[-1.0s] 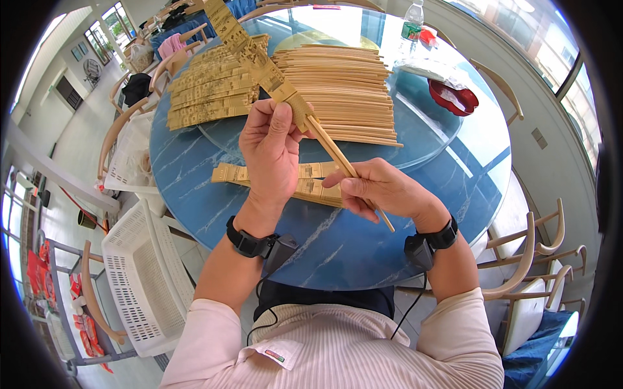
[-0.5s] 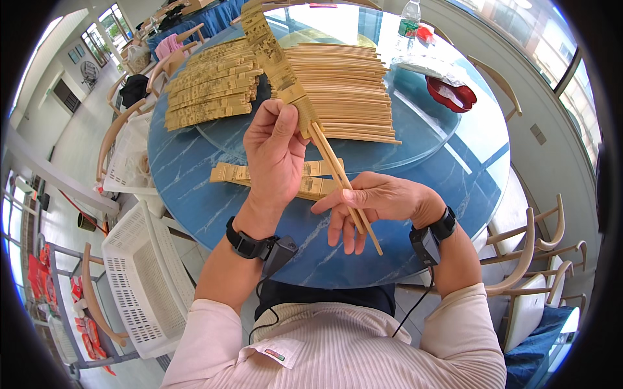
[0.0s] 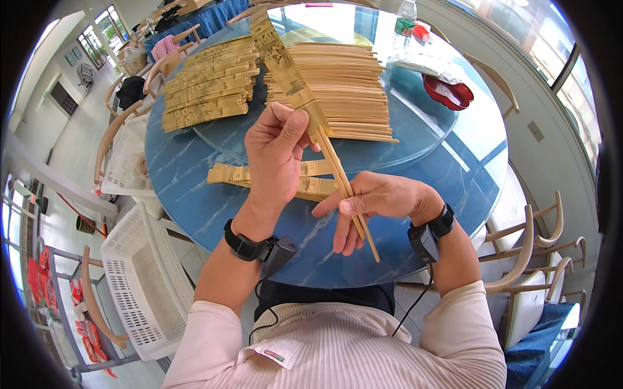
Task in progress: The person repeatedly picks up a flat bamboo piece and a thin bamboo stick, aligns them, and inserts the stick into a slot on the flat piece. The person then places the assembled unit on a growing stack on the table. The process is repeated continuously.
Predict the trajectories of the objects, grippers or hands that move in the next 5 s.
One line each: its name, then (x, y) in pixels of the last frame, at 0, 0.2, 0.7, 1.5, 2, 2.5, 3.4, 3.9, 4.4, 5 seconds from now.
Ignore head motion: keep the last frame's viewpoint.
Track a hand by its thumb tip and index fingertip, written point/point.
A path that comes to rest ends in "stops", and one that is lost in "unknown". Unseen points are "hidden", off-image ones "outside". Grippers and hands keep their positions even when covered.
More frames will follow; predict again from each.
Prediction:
flat gold printed sleeve: (287, 73) (289, 73) (339, 97) (219, 115) (244, 117) (238, 126) (265, 141) (276, 109) (255, 92) (199, 110)
pair of bamboo chopsticks: (343, 185) (343, 185) (357, 179) (294, 156) (325, 169) hidden hidden hidden hidden hidden
left hand: (297, 112)/(298, 123) (302, 114)/(302, 128) (348, 146)/(337, 154) (216, 97)/(229, 98) (261, 107)/(291, 127) (217, 101)/(240, 110) (215, 103)/(236, 113) (304, 107)/(313, 112) (303, 104)/(291, 97) (231, 81)/(230, 84)
right hand: (337, 202)/(339, 240) (337, 201)/(345, 243) (344, 175)/(348, 218) (325, 174)/(317, 190) (330, 166)/(325, 187) (332, 172)/(329, 188) (333, 174)/(322, 171) (343, 160)/(338, 171) (350, 141)/(349, 143) (360, 132)/(358, 131)

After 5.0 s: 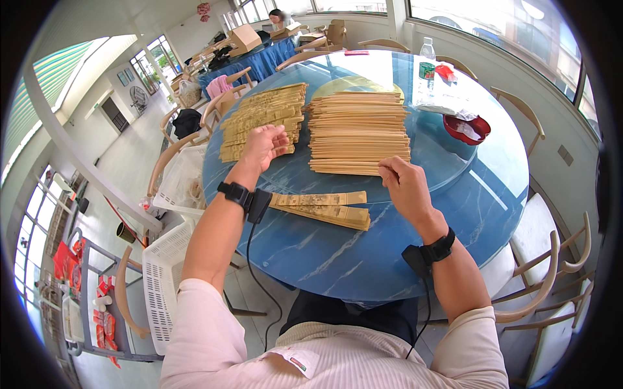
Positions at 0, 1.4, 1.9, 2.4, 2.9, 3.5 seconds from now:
pair of bamboo chopsticks: hidden (366, 177) (365, 175) (368, 169) (346, 148) (345, 159)
left hand: (282, 125)/(281, 126) (313, 177)/(313, 169) (313, 182)/(308, 177) (315, 171)/(310, 169) (318, 141)/(317, 131) (308, 148)/(314, 141)
right hand: (384, 169)/(383, 168) (414, 170)/(416, 170) (414, 170)/(416, 170) (409, 148)/(413, 141) (383, 170)/(389, 173) (377, 176)/(379, 174)

